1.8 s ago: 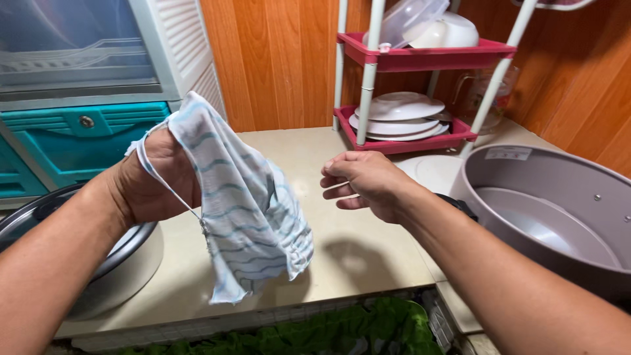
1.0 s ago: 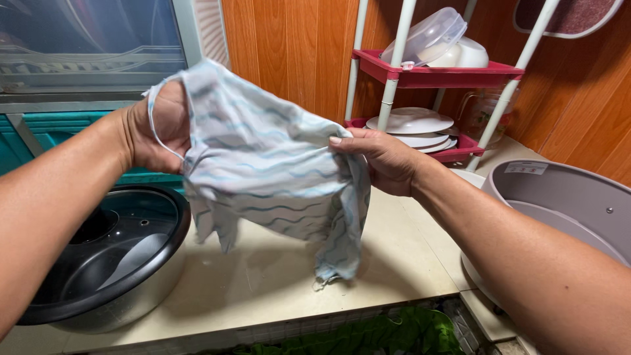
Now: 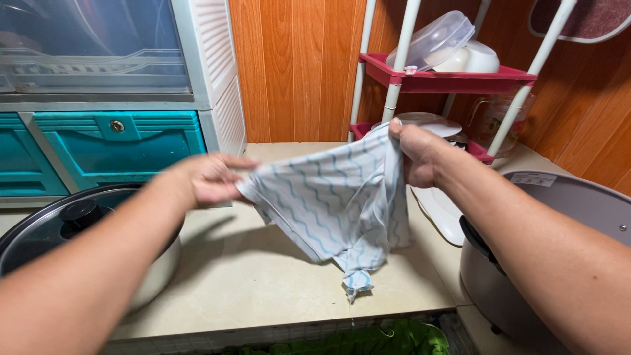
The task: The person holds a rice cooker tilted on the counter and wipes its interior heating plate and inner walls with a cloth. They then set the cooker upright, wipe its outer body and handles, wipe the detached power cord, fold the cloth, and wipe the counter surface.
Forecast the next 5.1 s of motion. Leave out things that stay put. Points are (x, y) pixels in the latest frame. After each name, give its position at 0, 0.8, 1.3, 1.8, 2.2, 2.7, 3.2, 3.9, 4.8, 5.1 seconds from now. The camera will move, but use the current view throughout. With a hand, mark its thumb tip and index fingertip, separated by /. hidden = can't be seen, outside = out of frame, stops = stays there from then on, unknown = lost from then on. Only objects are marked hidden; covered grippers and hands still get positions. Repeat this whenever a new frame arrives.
white cloth with blue wavy stripes: (335, 202) (313, 178) (311, 138) (311, 198) (318, 161) (300, 168) (310, 250) (295, 247) (273, 178) (272, 170)
left hand: (256, 154)/(264, 166) (225, 158)/(227, 151) (198, 88)/(210, 95) (281, 77)/(315, 117) (307, 169)/(306, 126) (278, 111)/(264, 107) (271, 257)/(262, 252) (229, 264)/(223, 247) (254, 232)/(244, 216) (267, 186)/(256, 183)
right hand: (390, 120)/(367, 141) (399, 90)/(396, 98) (415, 78)/(426, 89) (314, 86)/(314, 119) (330, 81)/(318, 74) (360, 96)/(354, 97) (359, 228)/(356, 234) (275, 281)/(274, 248) (250, 189)/(250, 178) (256, 182)/(253, 173)

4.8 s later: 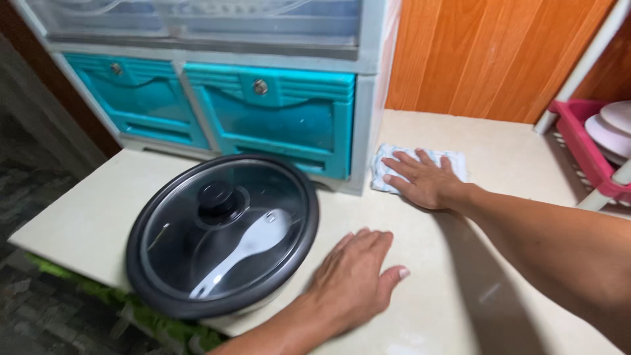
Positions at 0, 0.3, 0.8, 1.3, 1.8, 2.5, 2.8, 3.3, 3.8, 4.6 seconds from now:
white cloth with blue wavy stripes: (416, 170) (414, 156) (426, 134) (422, 116) (495, 127) (508, 210) (506, 272) outside outside (458, 236)
left hand: (397, 268)/(383, 235) (414, 189)/(396, 177) (433, 133)/(407, 131) (441, 135)/(404, 122) (441, 152)/(409, 147) (464, 202)/(439, 178) (471, 331)/(475, 262) outside outside (407, 227)/(384, 210)
right hand: (384, 181)/(383, 161) (392, 170)/(385, 153) (405, 155)/(398, 132) (393, 123)/(395, 107) (465, 131)/(478, 118) (493, 232)/(482, 206) (477, 323)/(473, 258) outside outside (434, 233)/(439, 200)

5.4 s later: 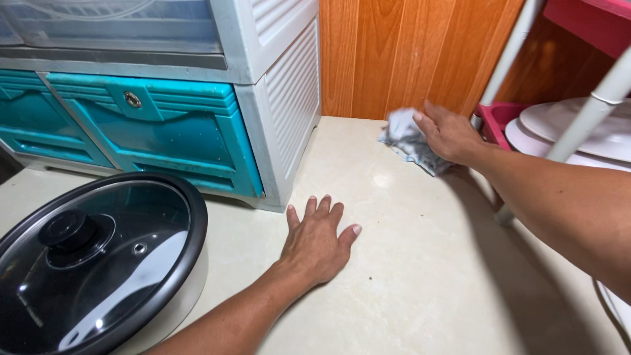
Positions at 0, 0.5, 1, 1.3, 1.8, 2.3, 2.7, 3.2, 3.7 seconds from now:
white cloth with blue wavy stripes: (416, 141) (393, 141) (365, 228) (360, 310) outside outside (417, 220) (399, 164) (395, 141)
left hand: (355, 230)/(336, 210) (359, 236)/(330, 204) (351, 242)/(329, 210) outside/(325, 284) outside outside (386, 188)/(380, 185) (373, 163)/(380, 140) (398, 153)/(393, 134)
right hand: (418, 112)/(427, 110) (375, 144)/(379, 127) (334, 253)/(322, 222) outside/(310, 306) outside outside (470, 204)/(456, 197) (433, 153)/(419, 130) (395, 147)/(394, 131)

